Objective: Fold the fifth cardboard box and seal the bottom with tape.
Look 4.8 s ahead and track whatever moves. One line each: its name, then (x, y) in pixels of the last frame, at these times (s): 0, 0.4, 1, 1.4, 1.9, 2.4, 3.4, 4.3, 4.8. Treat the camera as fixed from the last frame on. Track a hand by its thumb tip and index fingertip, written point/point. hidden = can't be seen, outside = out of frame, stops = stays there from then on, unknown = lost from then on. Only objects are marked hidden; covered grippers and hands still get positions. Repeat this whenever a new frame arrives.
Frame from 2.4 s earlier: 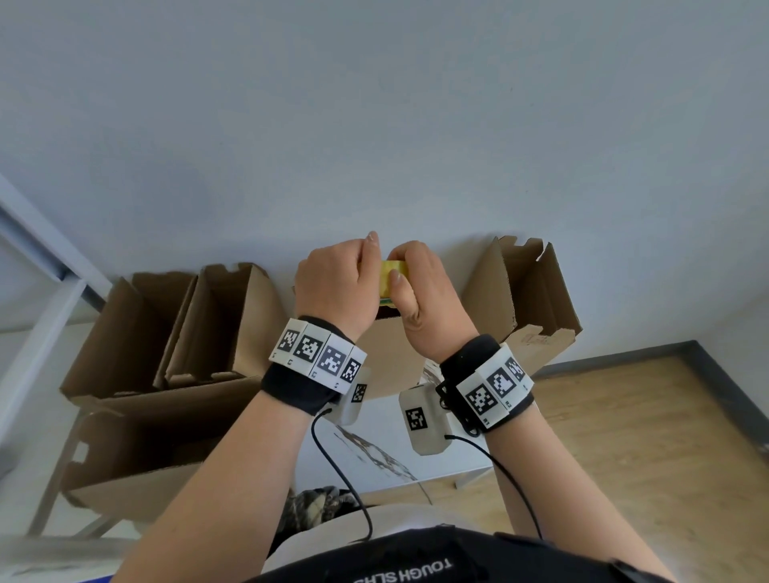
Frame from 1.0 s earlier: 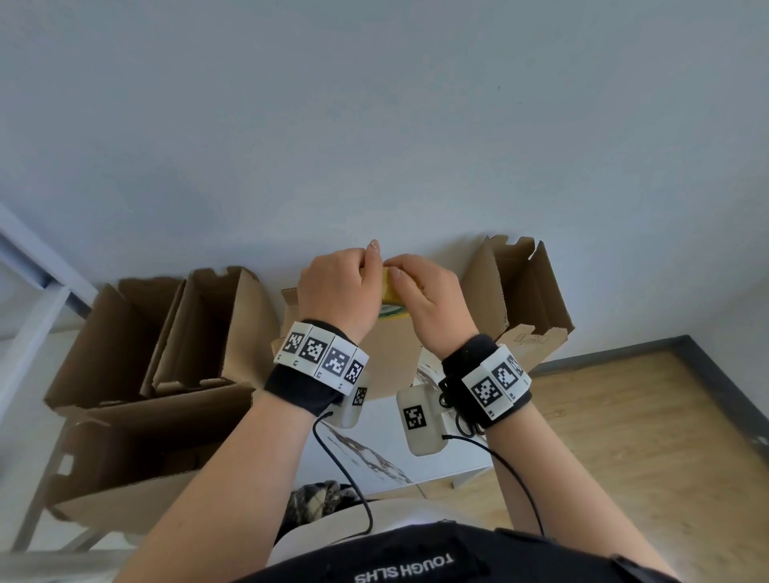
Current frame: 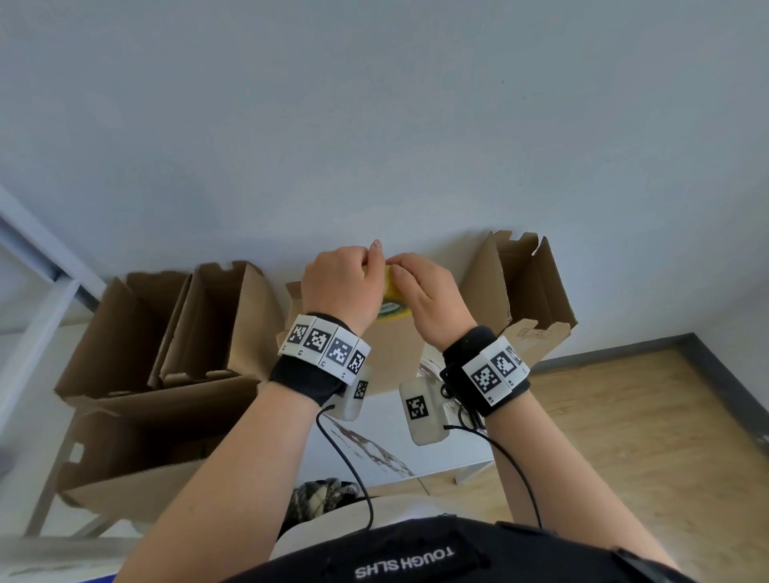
yellow tape roll: (390, 293) (391, 291) (376, 300) (374, 297) (373, 291) (373, 290) (384, 283) (390, 278) (440, 274)
left hand: (376, 238)/(369, 285) (376, 239)/(371, 284) (359, 245)/(355, 292) (356, 246)/(350, 292) (354, 237)/(350, 286) (353, 238)/(349, 285) (372, 228)/(358, 274) (352, 225)/(343, 275) (380, 249)/(393, 271)
right hand: (399, 267)/(381, 276) (405, 269)/(382, 269) (382, 288)/(368, 273) (391, 294)/(371, 274) (378, 284)/(370, 267) (389, 287)/(370, 268) (397, 272)/(398, 283) (450, 246)/(447, 261) (500, 188)/(491, 205)

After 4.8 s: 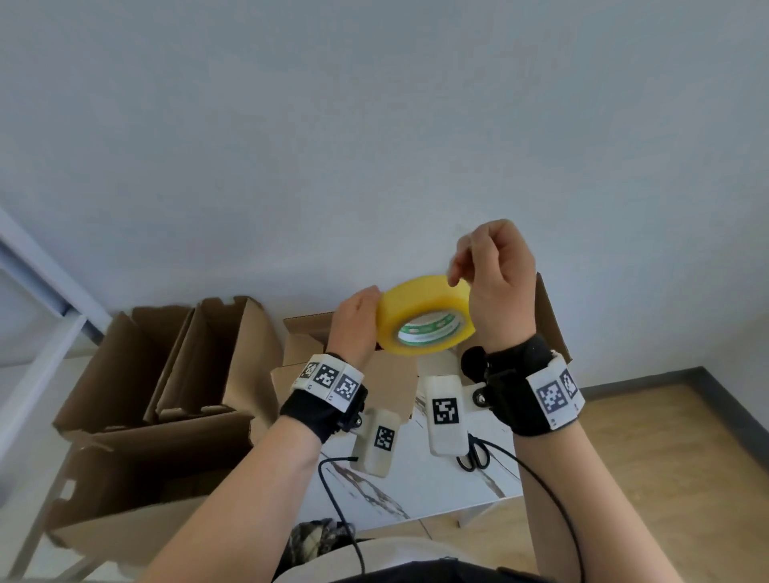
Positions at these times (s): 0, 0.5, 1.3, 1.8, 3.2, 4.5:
yellow tape roll: (427, 315) (439, 368) (421, 372) (426, 373) (448, 410) (413, 440)
black-handled scissors: (472, 446) (472, 446) (472, 446) (472, 446) (472, 446) (462, 424)
strip of clear tape: hidden hidden (406, 341) (344, 358) (342, 380) (428, 349)
left hand: (371, 289)/(383, 310) (461, 317)/(456, 319) (394, 323)/(400, 331) (288, 341)/(301, 344) (270, 330)/(272, 332) (422, 313)/(427, 310)
right hand: (479, 236)/(470, 252) (456, 292)/(460, 310) (435, 352)/(466, 380) (440, 337)/(456, 367) (419, 388)/(469, 405) (465, 458)/(474, 444)

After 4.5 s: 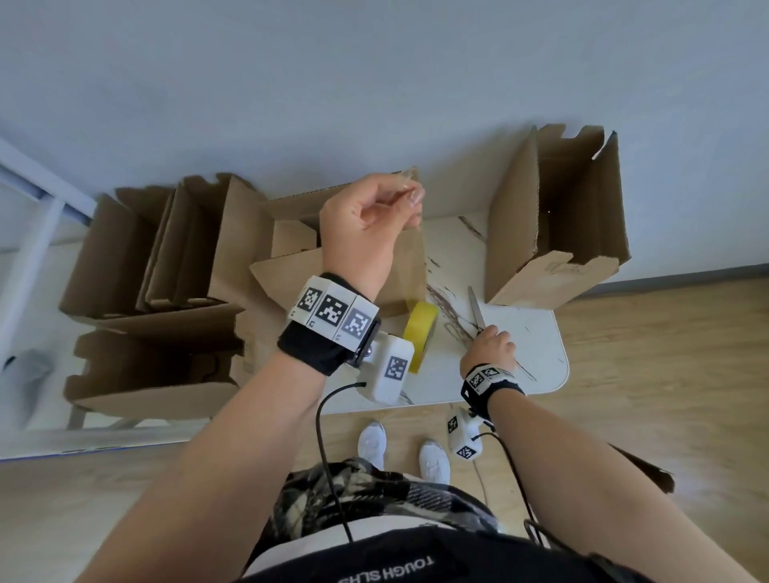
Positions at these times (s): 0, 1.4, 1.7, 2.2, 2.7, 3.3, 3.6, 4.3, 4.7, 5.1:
yellow tape roll: (419, 335) (420, 321) (421, 320) (421, 314) (434, 307) (449, 303) (442, 310) (444, 310) (429, 330) (429, 330)
black-handled scissors: (479, 320) (474, 335) (455, 328) (442, 318) (464, 326) (477, 322) (464, 301) hidden hidden hidden
strip of clear tape: (418, 246) (427, 241) (429, 246) (419, 231) (415, 214) (418, 217) (417, 215) (401, 206) (393, 185) (381, 194)
left hand: (413, 195)/(417, 191) (426, 165)/(430, 167) (432, 169)/(437, 171) (416, 155)/(422, 155) (415, 151)/(412, 152) (405, 173)/(402, 173) (405, 172)/(402, 171) (396, 152)/(395, 152) (389, 130)/(389, 121) (379, 154)/(377, 147)
right hand: (478, 355)/(490, 341) (467, 366)/(490, 339) (452, 345)/(473, 322) (441, 335)/(458, 325) (450, 347)/(470, 342) (461, 334)/(487, 329) (471, 318)/(468, 306) (465, 274)/(459, 291) (425, 263)/(400, 252) (416, 262)/(401, 227)

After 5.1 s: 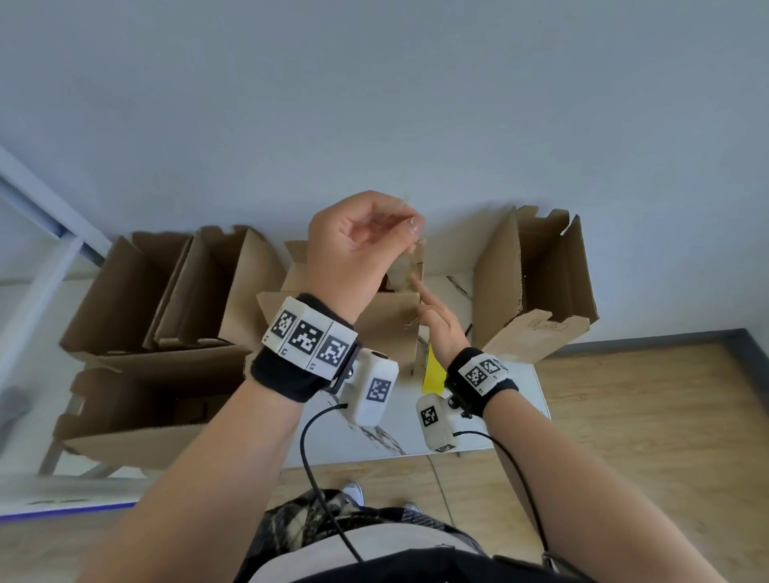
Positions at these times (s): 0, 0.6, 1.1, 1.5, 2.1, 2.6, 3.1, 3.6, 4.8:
brown cardboard box: (358, 310) (344, 382) (342, 377) (339, 370) (325, 368) (335, 360) (334, 371) (338, 372) (347, 297)
strip of clear tape: (412, 255) (356, 240) (379, 233) (384, 229) (354, 220) (373, 224) (389, 253) (392, 250) (331, 187)
left hand: (412, 224)/(412, 220) (343, 194)/(344, 185) (368, 190)/(368, 179) (375, 195)/(377, 180) (343, 202)/(351, 177) (360, 204)/(375, 182) (375, 228)/(396, 218) (378, 223)/(399, 215) (310, 198)/(306, 160)
right hand: (420, 313)/(405, 282) (413, 319)/(404, 312) (399, 305)/(405, 299) (405, 288)/(391, 279) (359, 284)/(358, 295) (385, 285)/(383, 287) (390, 310)/(394, 315) (388, 308)/(396, 313) (405, 264)/(404, 277)

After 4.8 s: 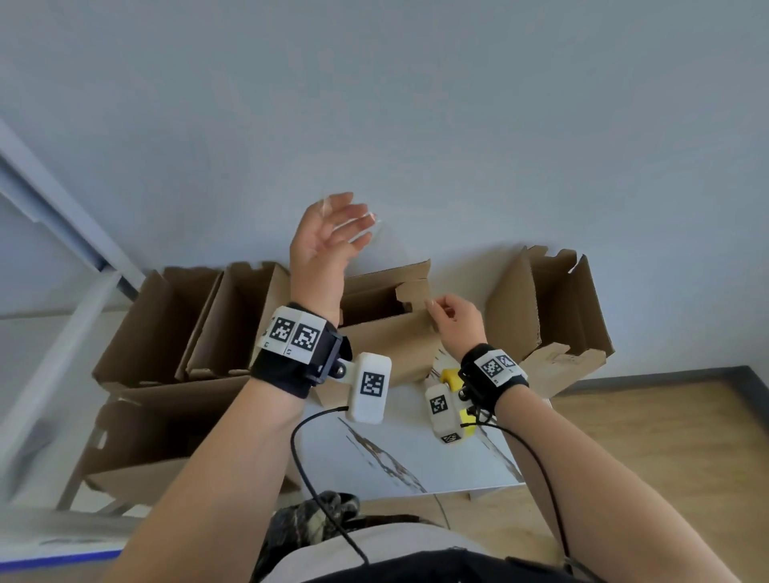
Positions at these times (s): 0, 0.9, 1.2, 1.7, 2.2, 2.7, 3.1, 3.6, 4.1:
brown cardboard box: (379, 329) (364, 339) (363, 335) (362, 336) (360, 339) (357, 338) (358, 339) (361, 338) (368, 336)
strip of clear tape: (376, 228) (271, 231) (272, 218) (280, 221) (277, 233) (273, 243) (287, 243) (383, 230) (329, 312)
left hand: (357, 238)/(356, 205) (276, 262)/(259, 220) (263, 242)/(248, 209) (269, 244)/(256, 209) (267, 255)/(252, 221) (264, 267)/(249, 231) (284, 277)/(271, 232) (359, 266)/(358, 219) (298, 336)/(284, 311)
right hand: (429, 298)/(428, 311) (417, 298)/(422, 274) (417, 310)/(409, 301) (387, 314)/(403, 312) (389, 315)/(399, 313) (401, 321)/(392, 314) (397, 329)/(383, 316) (376, 314)/(381, 322) (361, 333)/(384, 309)

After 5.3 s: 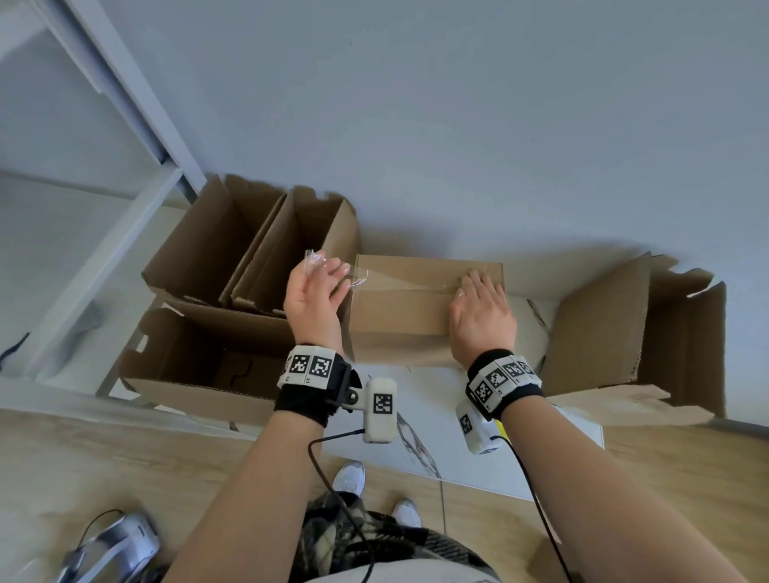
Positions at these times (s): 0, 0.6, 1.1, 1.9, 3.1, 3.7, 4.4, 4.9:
strip of clear tape: (387, 280) (388, 274) (384, 274) (388, 273) (421, 279) stops
left hand: (324, 269)/(326, 256) (312, 261)/(335, 257) (304, 257)/(328, 254) (305, 247)/(330, 246) (355, 287)/(354, 276) (341, 279)/(357, 311) (338, 286)/(357, 312) (331, 282)/(345, 282)
right hand: (463, 293)/(464, 284) (464, 289)/(462, 288) (466, 284)/(460, 292) (464, 281)/(458, 296) (503, 278)/(495, 287) stops

